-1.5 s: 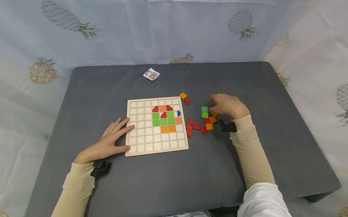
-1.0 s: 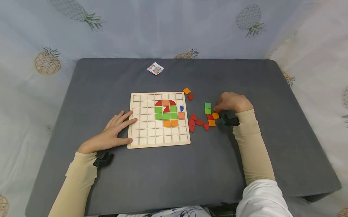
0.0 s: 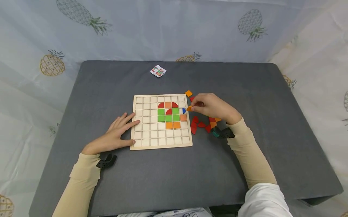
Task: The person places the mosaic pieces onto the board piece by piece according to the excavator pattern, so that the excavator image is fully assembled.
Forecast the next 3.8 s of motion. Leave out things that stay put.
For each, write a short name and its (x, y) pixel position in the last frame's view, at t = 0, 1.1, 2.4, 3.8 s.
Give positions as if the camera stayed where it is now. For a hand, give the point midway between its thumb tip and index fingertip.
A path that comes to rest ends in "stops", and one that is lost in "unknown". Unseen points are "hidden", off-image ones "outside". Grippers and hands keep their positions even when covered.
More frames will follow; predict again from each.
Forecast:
orange square tile: (189, 108) (177, 132) stops
orange square tile: (218, 119) (218, 119) (217, 118) (189, 112)
right hand: (193, 110) (177, 131) (217, 114) (189, 113)

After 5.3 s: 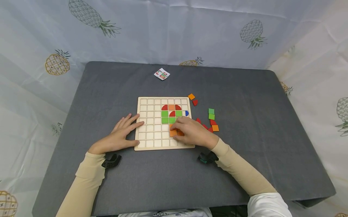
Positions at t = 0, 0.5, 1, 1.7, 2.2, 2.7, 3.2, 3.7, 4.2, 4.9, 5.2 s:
red quarter-circle tile: (198, 121) (198, 121) (198, 121) (198, 121) (198, 121) (197, 121) (194, 120) (187, 127) stops
right hand: (172, 135) (172, 136) (187, 123) (179, 132) (198, 118) (197, 122) (194, 121) (186, 127) (187, 127) (197, 123) (197, 127)

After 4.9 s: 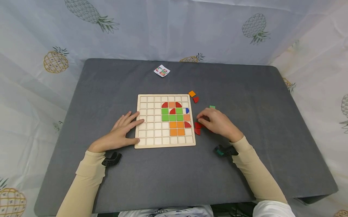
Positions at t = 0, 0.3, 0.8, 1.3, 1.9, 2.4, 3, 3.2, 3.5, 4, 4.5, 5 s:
red quarter-circle tile: (197, 125) (197, 125) (198, 124) (194, 123) (187, 131) stops
red quarter-circle tile: hidden hidden hidden hidden hidden hidden hidden (204, 124) (204, 124) (204, 123) (197, 107) (176, 102)
right hand: (198, 121) (198, 125) (196, 125) (195, 124) (189, 133) (188, 133) (194, 122) (203, 119) (206, 123) (204, 123) (195, 107) (177, 102)

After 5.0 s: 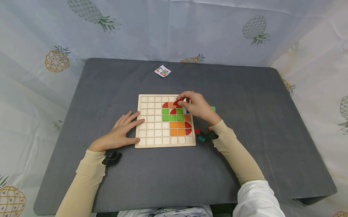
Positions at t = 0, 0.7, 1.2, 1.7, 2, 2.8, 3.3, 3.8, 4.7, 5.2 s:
red quarter-circle tile: (177, 102) (165, 124) stops
red quarter-circle tile: (196, 100) (196, 100) (196, 100) (196, 100) (196, 100) (195, 100) (195, 101) (195, 102) (171, 121) (166, 132)
right hand: (177, 102) (165, 122) (165, 125) (165, 124) (177, 110) (194, 103) (194, 103) (195, 104) (171, 124) (166, 135)

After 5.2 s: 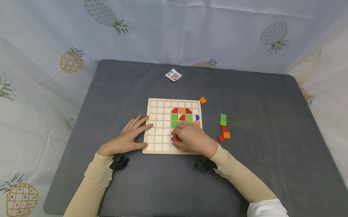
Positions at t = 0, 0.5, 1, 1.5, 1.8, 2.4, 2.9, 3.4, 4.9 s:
right hand: (174, 142) (172, 141) (175, 137) (173, 141) (173, 142) (182, 130) (198, 112) (205, 97) (204, 101)

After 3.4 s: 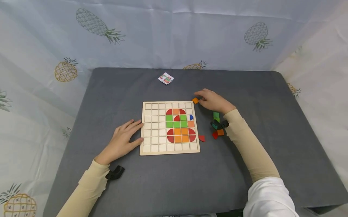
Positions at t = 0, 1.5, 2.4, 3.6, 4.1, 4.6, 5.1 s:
orange square tile: (195, 101) (196, 101) (196, 100) (162, 116) stops
right hand: (197, 97) (196, 101) (196, 99) (161, 115) (161, 117) (166, 109) (210, 99)

